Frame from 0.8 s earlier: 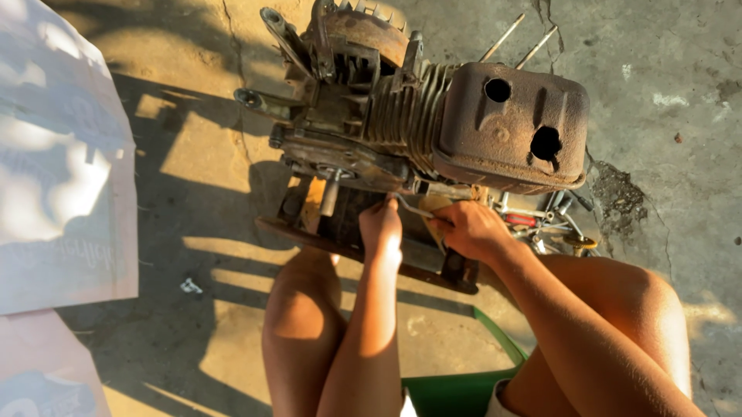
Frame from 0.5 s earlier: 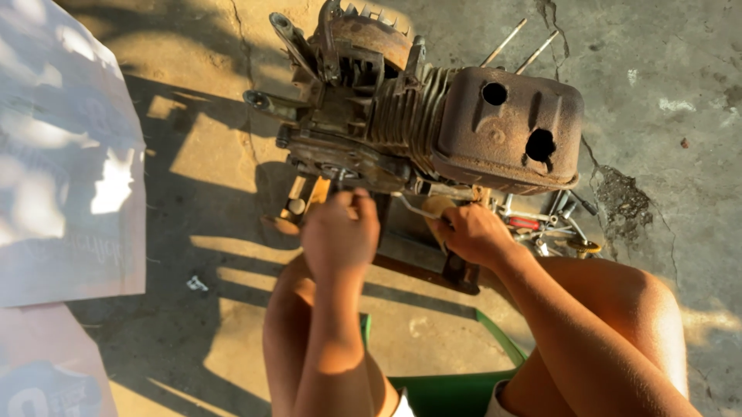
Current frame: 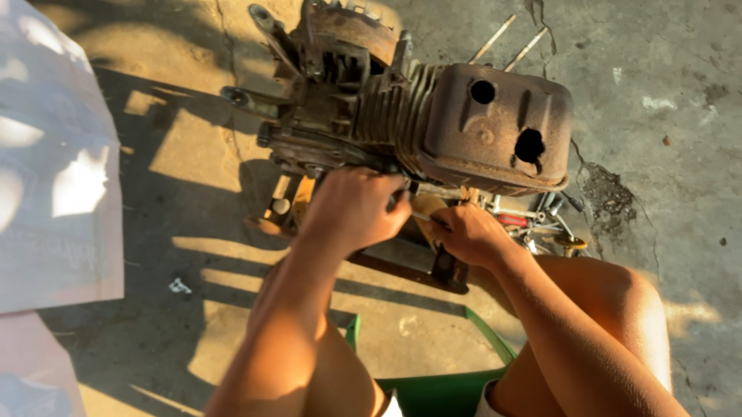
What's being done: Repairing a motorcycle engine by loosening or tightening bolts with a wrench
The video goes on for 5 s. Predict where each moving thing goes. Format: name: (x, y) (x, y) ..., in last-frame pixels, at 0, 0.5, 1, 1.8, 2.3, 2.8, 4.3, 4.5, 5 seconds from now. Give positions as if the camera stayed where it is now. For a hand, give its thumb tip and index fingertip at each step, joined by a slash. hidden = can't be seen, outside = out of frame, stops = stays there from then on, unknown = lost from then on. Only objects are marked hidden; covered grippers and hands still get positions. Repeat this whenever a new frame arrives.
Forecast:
metal offset ring wrench: (429, 219) (425, 219) (428, 218) (435, 244) (444, 232) (422, 240) (434, 211) stops
rusty engine on metal base frame: (394, 130) (395, 131) (401, 128) (404, 154) (410, 143) (406, 146) (385, 128) (375, 131) (365, 134)
left hand: (400, 200)/(395, 197) (374, 146)/(368, 142) (406, 160)/(400, 97) (398, 99)/(389, 121) (414, 92)/(403, 94) (406, 99)/(403, 99) (519, 274)/(504, 278) (524, 278)/(509, 278) (487, 290)/(478, 283)
right hand: (433, 231)/(442, 235) (432, 226)/(438, 231) (430, 221)/(445, 229) (439, 244)/(450, 251) (446, 228)/(468, 247) (440, 247)/(450, 260) (448, 211)/(460, 223) (444, 213)/(457, 224) (442, 219)/(452, 222)

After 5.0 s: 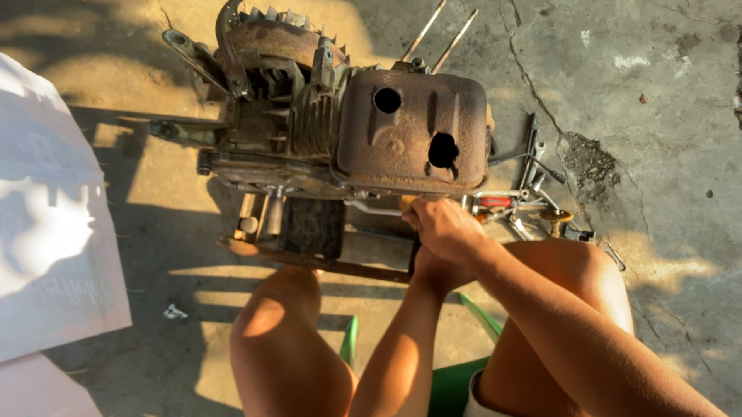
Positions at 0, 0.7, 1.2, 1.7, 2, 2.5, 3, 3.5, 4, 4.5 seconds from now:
metal offset ring wrench: (395, 213) (390, 214) (396, 214) (396, 211) (397, 213) (401, 215) (404, 214) (407, 216) (411, 220) (395, 216)
rusty engine on metal base frame: (327, 137) (334, 131) (334, 133) (330, 134) (334, 137) (335, 144) (339, 142) (343, 145) (343, 149) (343, 136)
left hand: (465, 280)/(456, 274) (479, 259)/(469, 246) (457, 247)/(453, 235) (416, 229)/(428, 235) (417, 242)/(431, 241) (418, 253)/(433, 248) (401, 286)/(416, 282) (413, 264)/(429, 260) (424, 260)/(438, 257) (446, 273)/(445, 277)

